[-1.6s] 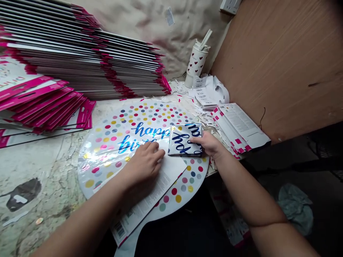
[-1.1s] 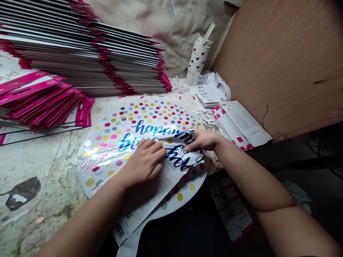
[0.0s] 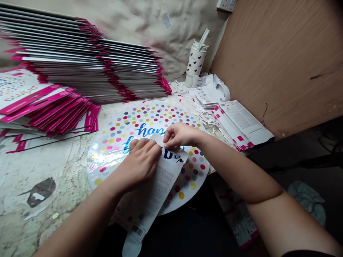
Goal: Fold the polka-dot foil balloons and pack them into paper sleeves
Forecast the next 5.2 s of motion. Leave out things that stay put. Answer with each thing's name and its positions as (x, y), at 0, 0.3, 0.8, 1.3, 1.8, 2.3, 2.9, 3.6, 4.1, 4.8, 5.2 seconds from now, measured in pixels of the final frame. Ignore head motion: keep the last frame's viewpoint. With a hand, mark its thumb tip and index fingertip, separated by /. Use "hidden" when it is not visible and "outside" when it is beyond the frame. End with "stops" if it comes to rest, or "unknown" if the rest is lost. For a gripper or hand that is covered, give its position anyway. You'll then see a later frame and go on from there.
white and pink paper sleeve: (153, 184) (144, 174) (101, 209) (107, 156) (160, 177) (167, 182) (170, 178) (144, 158) (144, 154) (139, 156) (142, 155)
left hand: (160, 156)/(161, 158) (144, 151)/(146, 151) (110, 167)/(120, 150) (96, 154)/(98, 143) (137, 163)/(140, 167) (149, 166)/(148, 177) (151, 167)/(150, 175) (134, 193)/(144, 183) (149, 176)/(147, 171) (129, 172)/(131, 174) (131, 171)/(134, 170)
right hand: (164, 151)/(163, 148) (164, 142)/(162, 132) (171, 150)/(170, 143) (169, 158)/(164, 147) (161, 135)/(160, 140) (153, 158)/(152, 160) (179, 148)/(179, 151) (168, 178)/(160, 174) (162, 172)/(158, 162) (147, 180)/(143, 174) (147, 181)/(145, 176)

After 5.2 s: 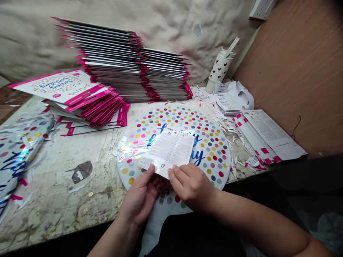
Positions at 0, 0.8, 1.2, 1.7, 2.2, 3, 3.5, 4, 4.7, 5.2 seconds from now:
white and pink paper sleeve: (168, 152) (165, 145) (171, 147) (21, 85) (64, 83) stops
polka-dot foil birthday balloon: (196, 150) (196, 150) (196, 150) (196, 150) (196, 150) (178, 152) (175, 148) (171, 133) (176, 131) (169, 132)
left hand: (157, 166)/(158, 165) (162, 169)/(164, 174) (155, 165)/(163, 154) outside (170, 186)/(167, 174) (157, 181)/(160, 180) (139, 191)/(160, 181) unknown
right hand: (171, 177)/(169, 172) (169, 169)/(170, 171) (209, 156)/(208, 142) (190, 140)/(188, 126) (188, 150)/(184, 148) (184, 178)/(184, 185) (219, 176)/(206, 159) (216, 127)/(217, 133) (179, 155)/(183, 138) (204, 128)/(212, 120)

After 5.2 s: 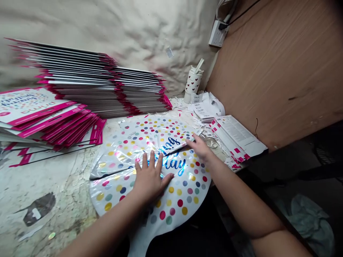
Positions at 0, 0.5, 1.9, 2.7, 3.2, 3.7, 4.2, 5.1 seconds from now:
polka-dot foil birthday balloon: (147, 146) (123, 148) (145, 181) (146, 177) (142, 167) (149, 171) (163, 199) (152, 167)
right hand: (183, 138)/(190, 129) (120, 185)/(105, 170) (172, 185)/(163, 189) (176, 162)/(180, 171) (171, 155)/(175, 155) (168, 199)/(157, 200) (174, 195)/(164, 197) (151, 173)/(149, 156)

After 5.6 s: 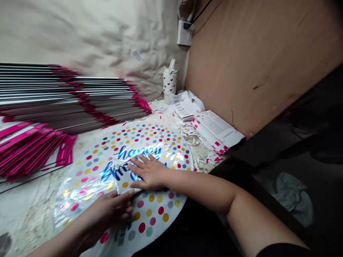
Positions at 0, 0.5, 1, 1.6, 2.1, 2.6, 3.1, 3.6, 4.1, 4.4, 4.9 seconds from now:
polka-dot foil birthday balloon: (131, 175) (132, 196) (133, 228) (174, 158) (172, 172) (164, 167) (153, 175) (113, 173) hidden hidden hidden
white and pink paper sleeve: (221, 128) (217, 123) (140, 175) (137, 208) (128, 206) (136, 217) (131, 212) (115, 168) (142, 191) (146, 199) (147, 202)
right hand: (128, 188)/(127, 167) (210, 127)/(208, 122) (144, 203)/(134, 195) (178, 159)/(179, 156) (175, 175)/(175, 171) (165, 163)/(167, 160) (154, 167)/(148, 166) (137, 175)/(129, 162) (140, 156)/(140, 160) (132, 191)/(134, 192) (136, 191)/(138, 194)

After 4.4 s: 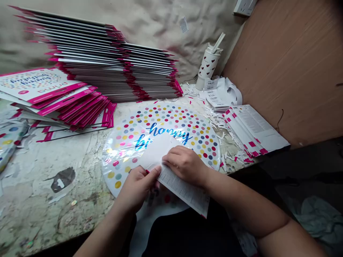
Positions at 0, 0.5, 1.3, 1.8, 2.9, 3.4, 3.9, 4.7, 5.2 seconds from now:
white and pink paper sleeve: (180, 175) (179, 177) (153, 165) (158, 156) (152, 149) (154, 145) (157, 140) (150, 43) (146, 45)
left hand: (163, 167)/(159, 188) (166, 169)/(164, 189) (138, 179)/(128, 168) (156, 191)/(163, 186) (144, 168)/(144, 169) (147, 165)/(151, 173) (147, 146)/(145, 148) (151, 52)/(159, 48) (176, 178)/(183, 174)
right hand: (164, 163)/(164, 165) (168, 165)/(168, 168) (170, 171)/(156, 164) (178, 184)/(173, 181) (162, 176)/(156, 168) (152, 167)/(150, 168) (187, 148)/(184, 123) (210, 121)/(206, 119) (198, 193)/(184, 183)

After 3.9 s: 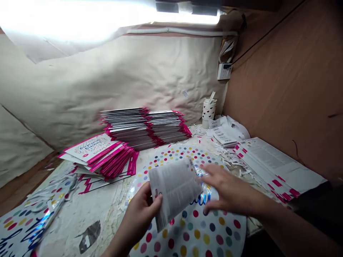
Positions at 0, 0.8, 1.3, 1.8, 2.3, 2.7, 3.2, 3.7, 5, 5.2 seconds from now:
white and pink paper sleeve: (176, 187) (166, 111) (163, 112) stops
polka-dot foil birthday balloon: (190, 207) (190, 207) (190, 207) (182, 193) (182, 196) (182, 195) (184, 193) (182, 194) (171, 175) (173, 174)
left hand: (168, 194)/(166, 196) (167, 115)/(172, 111) (197, 232)/(205, 227) outside (183, 254)/(185, 251) outside/(154, 216) outside/(171, 246) unknown
right hand: (203, 194)/(196, 169) (221, 162)/(217, 159) outside/(208, 241) outside/(217, 248) (200, 234)/(203, 242) (206, 222)/(210, 232) (225, 252)/(203, 226) (238, 221)/(219, 209) (193, 164)/(198, 155) (175, 201)/(175, 178)

